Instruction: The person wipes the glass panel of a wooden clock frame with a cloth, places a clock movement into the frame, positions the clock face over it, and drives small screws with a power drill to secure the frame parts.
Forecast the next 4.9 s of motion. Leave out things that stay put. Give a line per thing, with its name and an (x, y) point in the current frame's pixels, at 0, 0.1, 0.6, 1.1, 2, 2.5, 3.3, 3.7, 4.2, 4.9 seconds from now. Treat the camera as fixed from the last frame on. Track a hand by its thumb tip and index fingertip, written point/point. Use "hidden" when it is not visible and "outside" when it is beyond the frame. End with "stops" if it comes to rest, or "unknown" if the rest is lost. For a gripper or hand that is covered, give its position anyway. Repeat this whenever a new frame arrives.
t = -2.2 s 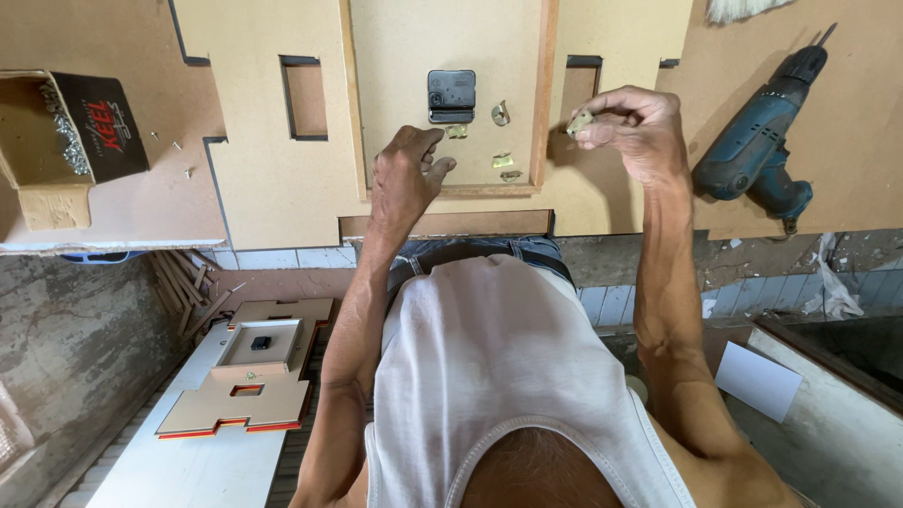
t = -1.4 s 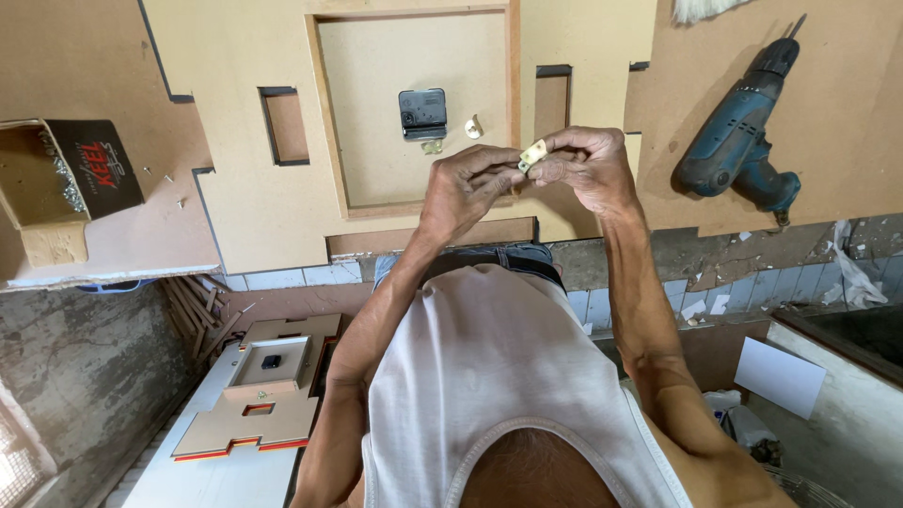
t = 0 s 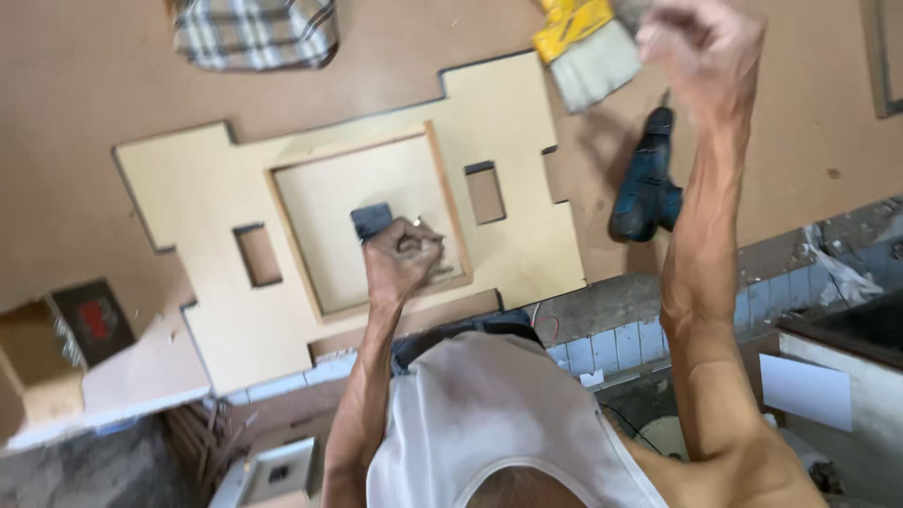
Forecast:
brass hanger plate: hidden hidden (383, 187) (353, 167) stops
small brass bracket: (384, 249) (384, 249) (384, 249) (384, 249) (271, 254) hidden hidden hidden hidden (293, 255)
small brass bracket: (419, 222) (419, 222) (419, 222) (419, 222) (470, 190) hidden hidden (462, 193) hidden hidden
left hand: (432, 239)/(432, 237) (421, 239)/(419, 237) (367, 200)/(360, 199) (386, 259)/(381, 253) (275, 260)/(272, 265) (289, 263)/(286, 259) (289, 264)/(285, 257) (290, 263)/(286, 256) (291, 262)/(290, 254) (434, 263)/(434, 256)

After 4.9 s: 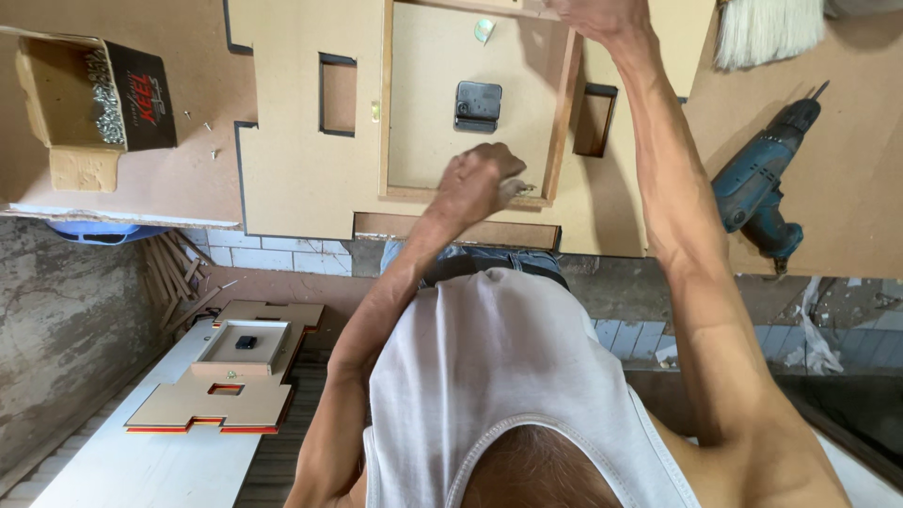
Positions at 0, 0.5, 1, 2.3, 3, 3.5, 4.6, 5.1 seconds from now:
small brass bracket: (525, 188) (525, 188) (528, 186) (448, 209) (456, 203) stops
left hand: (518, 176)/(520, 169) (507, 174)/(519, 167) (517, 171)/(523, 177) (454, 208)/(444, 203) (468, 224)/(462, 200) (388, 205)/(356, 180) (413, 204)/(374, 163) (93, 92)/(91, 72)

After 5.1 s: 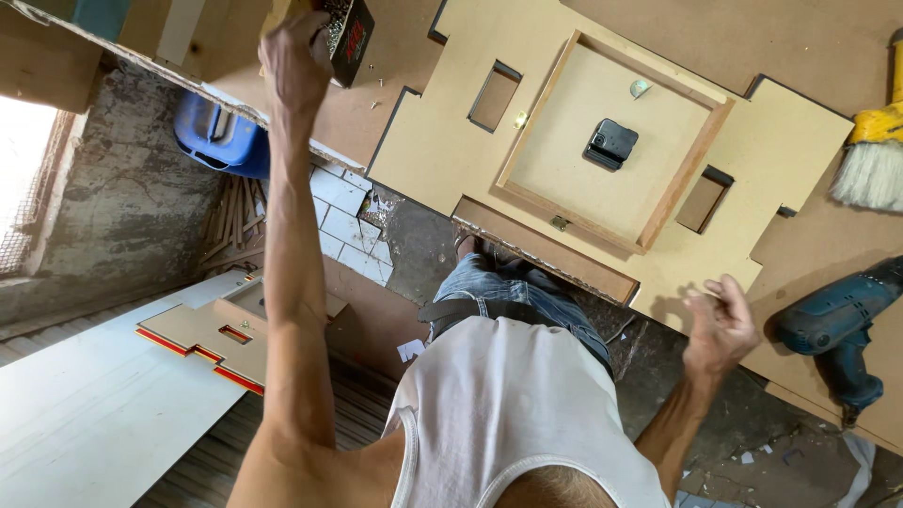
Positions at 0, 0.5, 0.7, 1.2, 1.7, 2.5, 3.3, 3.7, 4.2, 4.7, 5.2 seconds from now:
teal power drill: (840, 310) (840, 310) (840, 310) (840, 310) (851, 315) outside (563, 355) (551, 340) (593, 373) (634, 409) (544, 385)
small silver screw: hidden hidden hidden hidden hidden hidden (556, 197) (565, 206) (599, 232) (616, 261) (568, 257)
left hand: (319, 30)/(325, 16) (329, 24)/(334, 28) (330, 31)/(328, 38) (377, 48)/(386, 44) (577, 183)/(581, 180) (564, 160)/(569, 153) (556, 194)/(565, 196) (563, 197)/(570, 201) (598, 223)/(600, 230) (609, 257)/(622, 265) (527, 255)/(589, 220)
right hand: (696, 295)/(724, 276) outside (861, 425)/(883, 416) (879, 409)/outside (813, 376)/(863, 351) (849, 386)/(892, 375) (497, 368)/(534, 341) (482, 366)/(519, 339) (527, 389)/(558, 358) (543, 417)/(568, 381) (474, 374)/(502, 352)

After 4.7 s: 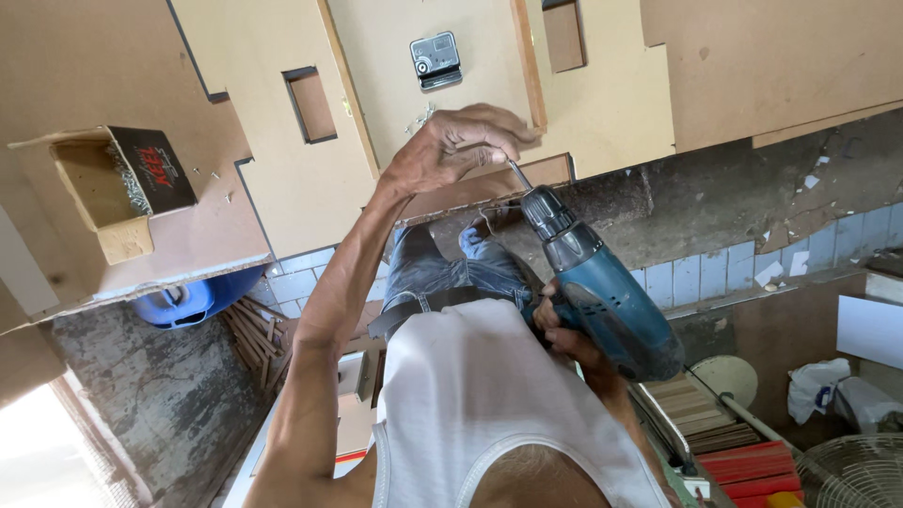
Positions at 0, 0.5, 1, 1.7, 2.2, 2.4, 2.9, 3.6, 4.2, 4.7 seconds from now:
teal power drill: (602, 289) (537, 310) (521, 321) (557, 269) (549, 253) (547, 250) (539, 238) (553, 262) (554, 268) (555, 272)
small silver screw: (509, 159) (482, 179) (489, 197) (478, 179) (474, 176) (472, 174) hidden hidden hidden hidden
left hand: (501, 161)/(516, 159) (449, 206)/(474, 133) (445, 197)/(464, 167) (443, 192)/(454, 167) (436, 189)/(454, 160) (432, 189)/(453, 168) (433, 188)/(451, 162) (458, 193)/(465, 174) (459, 196)/(461, 184) (458, 199)/(463, 187)
right hand: (550, 339)/(551, 291) (482, 338)/(492, 301) (469, 344)/(483, 311) (526, 318)/(531, 283) (526, 304)/(529, 274) (525, 301)/(532, 267) (534, 293)/(535, 264) (538, 317)/(547, 296) (539, 328)/(537, 292) (542, 331)/(541, 294)

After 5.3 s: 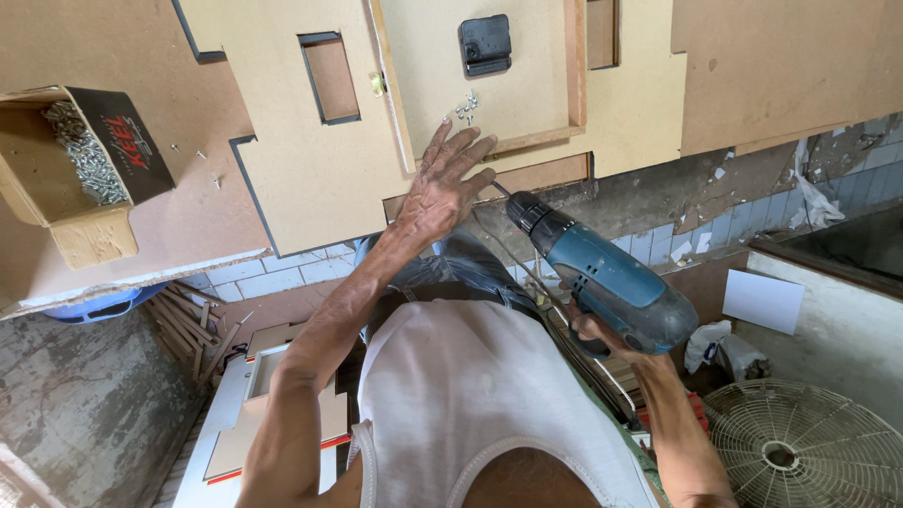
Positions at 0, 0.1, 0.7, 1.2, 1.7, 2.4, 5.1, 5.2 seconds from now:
teal power drill: (602, 272) (603, 273) (614, 256) (602, 229) (597, 225) (622, 195) (683, 88) (685, 93)
left hand: (473, 195)/(490, 180) (471, 192)/(492, 180) (478, 186)/(492, 162) (470, 182)/(483, 159) (476, 183)/(485, 153) (476, 187)/(482, 148) unknown
right hand: (573, 325)/(574, 289) (571, 324)/(572, 294) (578, 308)/(579, 275) (578, 280)/(582, 249) (576, 281)/(578, 246) (628, 261)/(631, 232) (691, 118)/(706, 74) (583, 116)/(593, 89)

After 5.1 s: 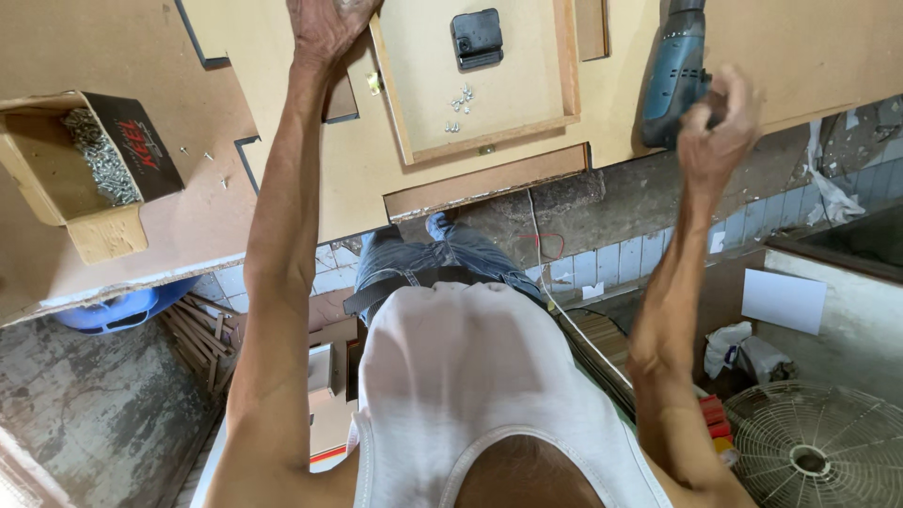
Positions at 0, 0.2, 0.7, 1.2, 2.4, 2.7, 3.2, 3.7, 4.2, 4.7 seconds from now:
teal power drill: (674, 73) (676, 78) (676, 78) (676, 78) (686, 74) (768, 178) (709, 246) (690, 237) (678, 255) (667, 243)
small silver screw: hidden hidden hidden hidden hidden hidden hidden (485, 97) (551, 115) (560, 115)
right hand: (685, 104)/(697, 59) (578, 107)/(586, 81) (563, 110)/(560, 89) (595, 112)/(597, 89) (677, 118)/(710, 72) (740, 205)/(721, 170) (621, 258)/(651, 220) (608, 265)/(625, 227) (616, 289)/(614, 252) (605, 282)/(608, 245)

